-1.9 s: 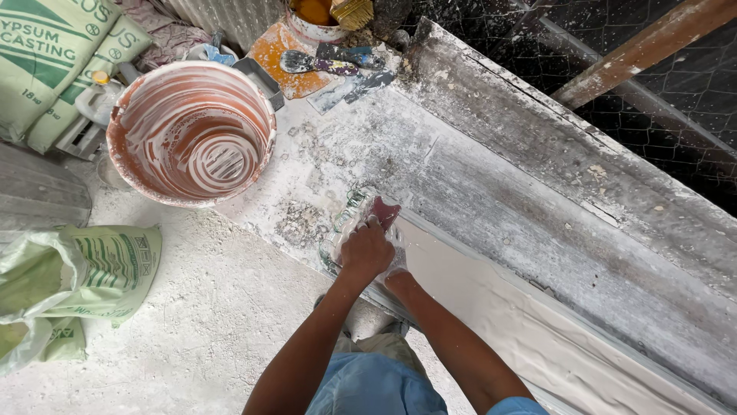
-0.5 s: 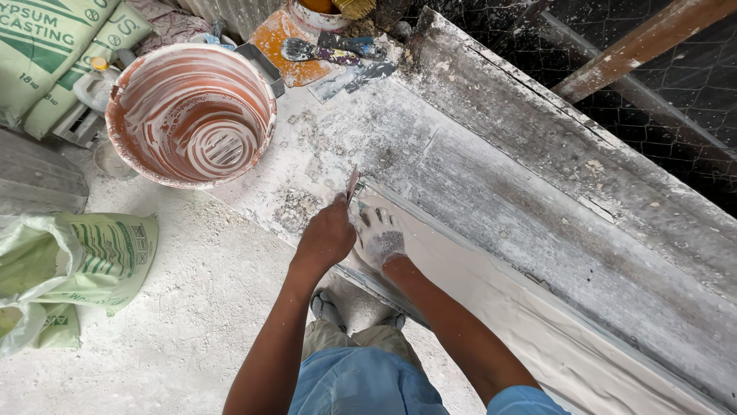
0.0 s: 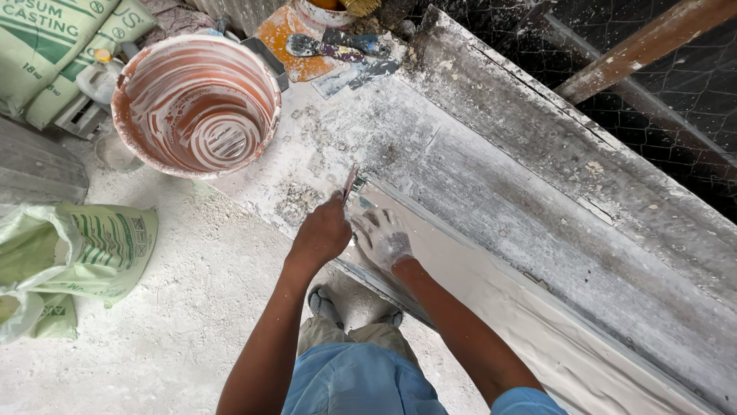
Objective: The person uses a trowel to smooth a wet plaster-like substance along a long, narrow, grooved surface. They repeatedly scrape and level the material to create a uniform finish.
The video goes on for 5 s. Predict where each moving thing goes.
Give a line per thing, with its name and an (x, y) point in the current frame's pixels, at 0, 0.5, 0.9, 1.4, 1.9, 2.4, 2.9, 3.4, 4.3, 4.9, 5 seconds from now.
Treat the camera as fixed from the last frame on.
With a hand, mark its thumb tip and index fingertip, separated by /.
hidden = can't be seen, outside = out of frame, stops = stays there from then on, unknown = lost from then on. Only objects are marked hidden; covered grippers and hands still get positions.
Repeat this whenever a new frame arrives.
maroon plaster scraper: (347, 196) (344, 196) (345, 195) (367, 210) (375, 216) (410, 230) (441, 251) (495, 252) (608, 319) (692, 372) (706, 382)
left hand: (340, 222)/(336, 195) (340, 221)/(336, 194) (339, 221)/(334, 192) (374, 232)/(363, 212) (390, 229)/(377, 208) (422, 248)/(408, 220) (451, 270)/(439, 246) (503, 269)/(492, 243) (615, 330)/(604, 320) (695, 388)/(684, 370) (710, 397)/(697, 381)
right hand: (358, 236)/(357, 218) (349, 252)/(350, 242) (344, 252)/(347, 239) (373, 249)/(373, 224) (370, 241)/(371, 219) (398, 251)/(402, 231) (424, 271)/(430, 250) (466, 267)/(472, 242) (578, 305)/(575, 297) (647, 365)/(649, 347) (661, 372)/(661, 354)

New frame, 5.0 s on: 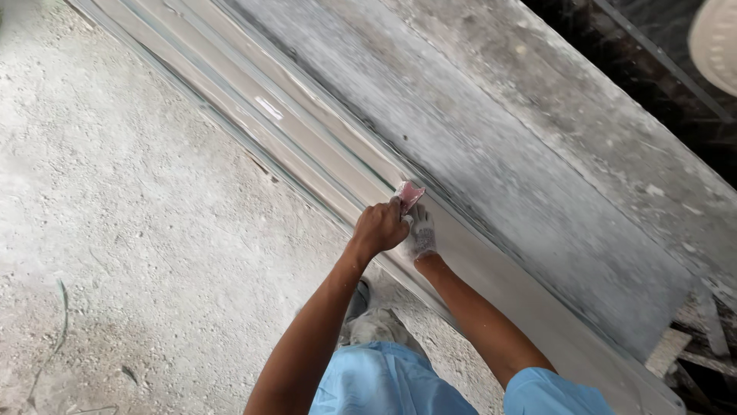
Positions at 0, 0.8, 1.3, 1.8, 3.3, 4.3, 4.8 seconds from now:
maroon plaster scraper: (400, 205) (513, 307) (553, 334) (554, 334) (594, 381) (532, 386) (473, 393)
left hand: (398, 221)/(395, 207) (517, 324)/(509, 296) (554, 352)/(550, 321) (563, 336)/(559, 318) (579, 392)/(585, 370) (528, 387)/(527, 379) (465, 402)/(466, 398)
right hand: (397, 229)/(398, 205) (493, 317)/(502, 290) (523, 334)/(527, 309) (552, 355)/(567, 328) (600, 305)/(594, 305) (603, 346)/(603, 343) (561, 378)/(583, 336)

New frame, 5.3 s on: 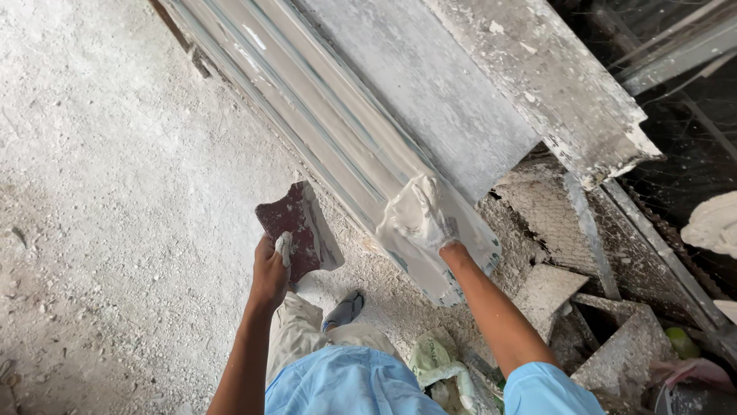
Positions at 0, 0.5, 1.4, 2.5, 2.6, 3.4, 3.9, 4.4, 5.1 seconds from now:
maroon plaster scraper: (299, 232) (259, 210) (165, 96) outside outside outside outside outside outside
left hand: (290, 233)/(296, 234) (248, 215)/(256, 213) (153, 95)/(164, 100) outside outside outside outside outside outside
right hand: (396, 227)/(418, 184) (358, 184)/(374, 143) (254, 67)/(260, 28) outside outside outside outside outside outside

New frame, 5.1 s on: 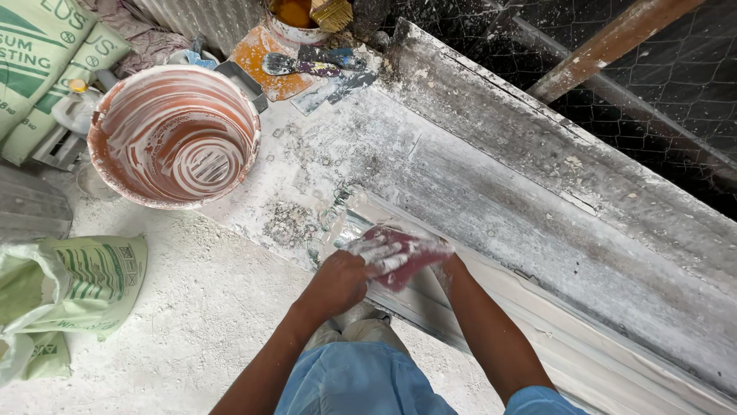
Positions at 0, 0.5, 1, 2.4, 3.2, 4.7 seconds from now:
maroon plaster scraper: (395, 255) (351, 236) (281, 228) (361, 236) (289, 234) (326, 235)
left hand: (361, 280)/(381, 271) (329, 253)/(351, 247) (271, 266)/(275, 247) (379, 252)/(368, 226) (288, 251)/(283, 234) (337, 248)/(335, 227)
right hand: (388, 222)/(377, 230) (396, 217)/(388, 222) (357, 229)/(342, 233) (376, 241)/(375, 227) (327, 249)/(324, 241) (353, 245)/(348, 224)

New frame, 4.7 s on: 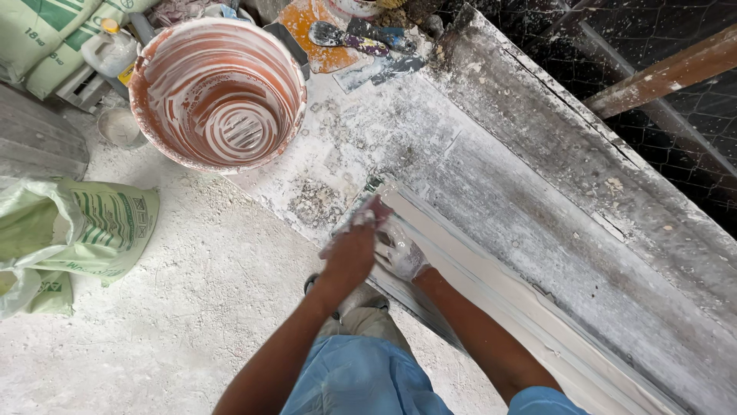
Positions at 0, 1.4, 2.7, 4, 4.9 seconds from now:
maroon plaster scraper: (358, 226) (380, 234) (380, 228) (423, 239) (443, 243)
left hand: (367, 240)/(367, 220) (398, 260)/(389, 228) (399, 247)/(385, 215) (443, 261)/(430, 226) (472, 263)/(456, 231)
right hand: (380, 240)/(377, 218) (376, 251)/(376, 230) (370, 242)/(373, 222) (410, 254)/(415, 232) (423, 263)/(426, 242)

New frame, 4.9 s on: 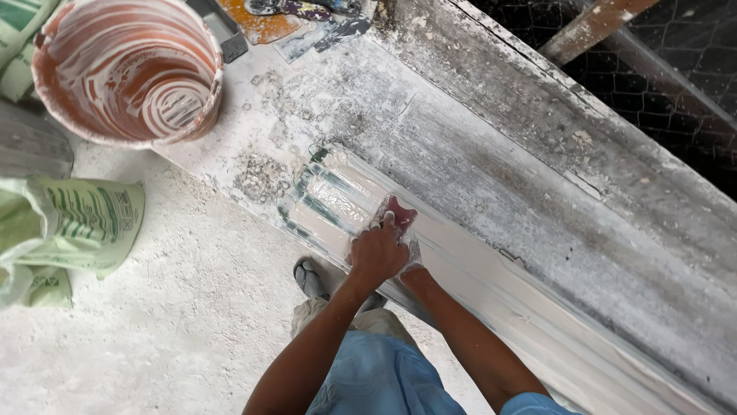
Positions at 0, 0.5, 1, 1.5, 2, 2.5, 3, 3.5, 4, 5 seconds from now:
maroon plaster scraper: (386, 227) (338, 204) (363, 227) (422, 256) (507, 284) (575, 316) (679, 373) outside outside outside
left hand: (400, 245)/(385, 212) (347, 217)/(333, 189) (372, 241)/(352, 209) (445, 279)/(422, 247) (540, 306)/(511, 269) (619, 347)/(589, 315) (734, 407)/(698, 374) outside outside outside
right hand: (376, 250)/(379, 228) (324, 219)/(325, 205) (352, 247)/(354, 224) (410, 267)/(411, 248) (488, 286)/(493, 261) (548, 317)/(558, 294) (644, 372)/(654, 345) (701, 392)/(704, 377) outside outside

